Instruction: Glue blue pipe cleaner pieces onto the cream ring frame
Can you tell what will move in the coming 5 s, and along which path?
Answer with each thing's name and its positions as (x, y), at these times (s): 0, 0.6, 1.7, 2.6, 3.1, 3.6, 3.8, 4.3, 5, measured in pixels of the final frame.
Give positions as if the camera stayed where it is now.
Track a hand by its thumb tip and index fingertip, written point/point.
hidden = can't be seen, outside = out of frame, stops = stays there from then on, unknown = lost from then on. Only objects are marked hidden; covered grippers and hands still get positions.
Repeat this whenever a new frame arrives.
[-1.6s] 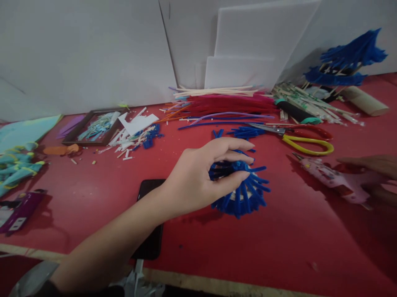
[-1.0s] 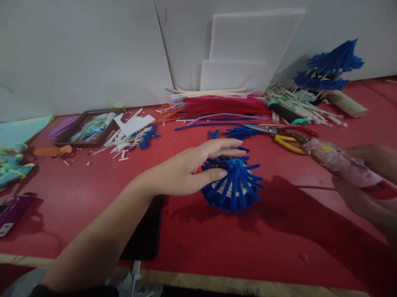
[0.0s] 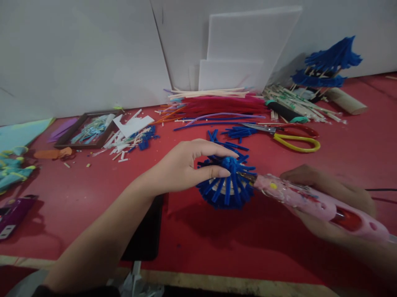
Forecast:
pink hot glue gun: (313, 203) (315, 202) (317, 215) (321, 218) (304, 180) (337, 172) stops
short blue pipe cleaner piece: (237, 147) (237, 147) (237, 147) (237, 147) (237, 147) (237, 147) (236, 146) (237, 163) (267, 163)
left hand: (229, 173)/(237, 160) (233, 177)/(243, 165) (234, 175)/(238, 160) (232, 173)/(237, 158) (230, 173)/(236, 157) (221, 134)/(226, 146) (222, 134)/(228, 143) (237, 145)/(234, 133) (251, 151)/(230, 148)
right hand: (289, 194)/(282, 187) (281, 188)/(286, 187) (321, 207)/(293, 195) (329, 208)/(304, 201) (322, 175)/(303, 169) (242, 150)/(247, 142) (238, 148)/(242, 141) (248, 166)/(257, 172) (236, 165)/(238, 163)

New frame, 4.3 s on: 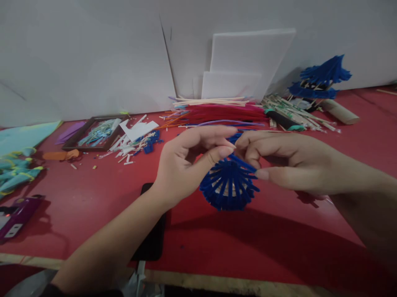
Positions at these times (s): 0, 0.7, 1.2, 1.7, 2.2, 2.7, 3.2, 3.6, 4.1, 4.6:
cream ring frame with blue pipe cleaner cone: (228, 184) (228, 184) (228, 184) (228, 184) (237, 182) stops
short blue pipe cleaner piece: (243, 163) (266, 165) (247, 175) (250, 173) (253, 172) (255, 178) hidden hidden hidden hidden
left hand: (240, 150)/(237, 139) (253, 155)/(235, 152) (252, 166)/(244, 170) (234, 149)/(223, 126) (229, 173)/(244, 154) (239, 174)/(235, 140) (238, 172)/(237, 143) (237, 171)/(242, 153) (239, 170)/(243, 150) (241, 171)/(241, 148)
right hand: (250, 169)/(258, 175) (240, 168)/(242, 166) (262, 179)/(248, 188) unknown

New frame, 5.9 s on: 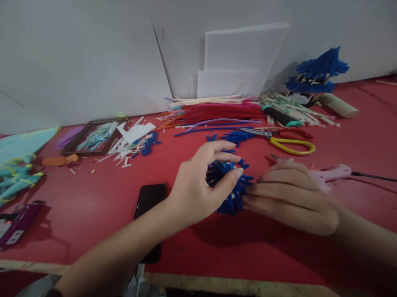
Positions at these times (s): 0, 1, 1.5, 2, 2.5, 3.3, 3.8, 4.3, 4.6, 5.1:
left hand: (238, 171)/(236, 152) (248, 171)/(236, 153) (235, 167)/(224, 144) (238, 172)/(233, 146) (238, 171)/(236, 148) (235, 170)/(236, 149) (242, 181)/(238, 155) (241, 177)/(234, 156) stops
right hand: (252, 197)/(246, 201) (251, 197)/(246, 202) (263, 210)/(260, 207) (307, 170)/(303, 162) (240, 193)/(237, 195) (238, 192)/(237, 198) (244, 196)/(242, 203) (244, 200)/(243, 205) (244, 198)/(244, 206) (254, 196)/(241, 202)

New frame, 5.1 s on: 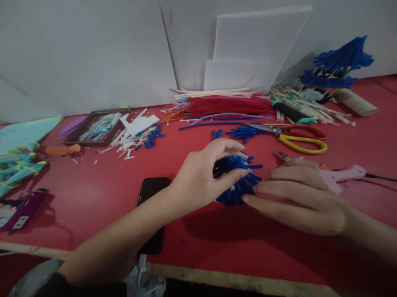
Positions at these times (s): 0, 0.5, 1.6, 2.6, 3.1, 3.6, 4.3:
pink hot glue gun: (329, 177) (329, 177) (332, 193) (317, 195) (318, 193) (335, 195) (322, 210)
left hand: (247, 173)/(244, 152) (249, 167)/(244, 154) (237, 165)/(245, 149) (230, 141)/(237, 142) (231, 143)/(236, 143) (231, 147)/(236, 142) (235, 150)/(238, 143)
right hand: (260, 193)/(247, 199) (302, 155)/(293, 155) (307, 194)/(300, 180) (299, 184)/(301, 187) (299, 186)/(305, 193) (312, 189)/(305, 179) (333, 210)/(304, 195)

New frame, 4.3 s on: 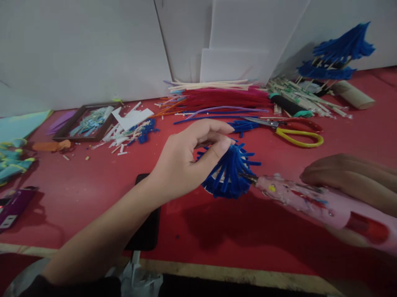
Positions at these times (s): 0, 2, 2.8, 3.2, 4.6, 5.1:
pink hot glue gun: (316, 204) (329, 164) stops
cream ring frame with blue pipe cleaner cone: (228, 172) (226, 172) (215, 174) (215, 174) (218, 171) (220, 171)
short blue pipe cleaner piece: hidden hidden (236, 135) (266, 147) (234, 165) (234, 168)
left hand: (229, 143)/(232, 136) (231, 149)/(223, 144) (228, 133)/(225, 138) (235, 144)/(235, 152) (223, 171)/(220, 147) (232, 155)/(224, 127)

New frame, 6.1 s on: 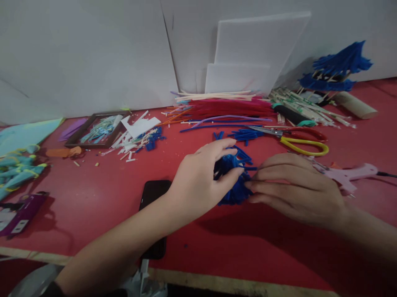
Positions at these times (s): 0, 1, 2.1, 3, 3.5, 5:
left hand: (240, 168)/(237, 146) (237, 164)/(237, 147) (236, 164)/(238, 151) (237, 164)/(240, 152) (241, 165)/(246, 155) (238, 161)/(244, 155)
right hand: (250, 189)/(248, 189) (256, 189)/(252, 188) (249, 192)/(246, 195) (252, 198)/(243, 196) (251, 191)/(246, 193) (253, 190)/(247, 190)

